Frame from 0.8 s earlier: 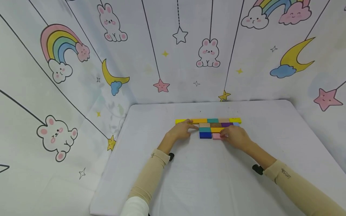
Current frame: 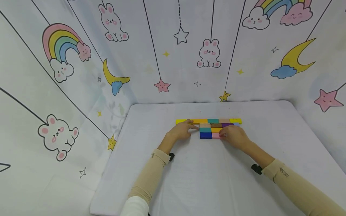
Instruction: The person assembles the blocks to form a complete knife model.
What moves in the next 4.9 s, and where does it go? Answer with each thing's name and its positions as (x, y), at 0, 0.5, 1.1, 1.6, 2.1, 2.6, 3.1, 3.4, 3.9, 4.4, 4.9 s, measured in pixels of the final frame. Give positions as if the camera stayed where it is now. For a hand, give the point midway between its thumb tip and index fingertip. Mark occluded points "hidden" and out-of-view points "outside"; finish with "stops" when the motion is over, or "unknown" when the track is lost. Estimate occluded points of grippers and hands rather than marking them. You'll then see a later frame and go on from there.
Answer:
small dark teal block: hidden hidden (238, 142) (239, 144) (238, 144) (236, 142) (233, 139) (231, 139) (229, 138) (227, 136) (227, 136)
right hand: (221, 137) (225, 138) (233, 143) (240, 147) (242, 146) (240, 144) (237, 142) (236, 141) (233, 140) (232, 139) (231, 138)

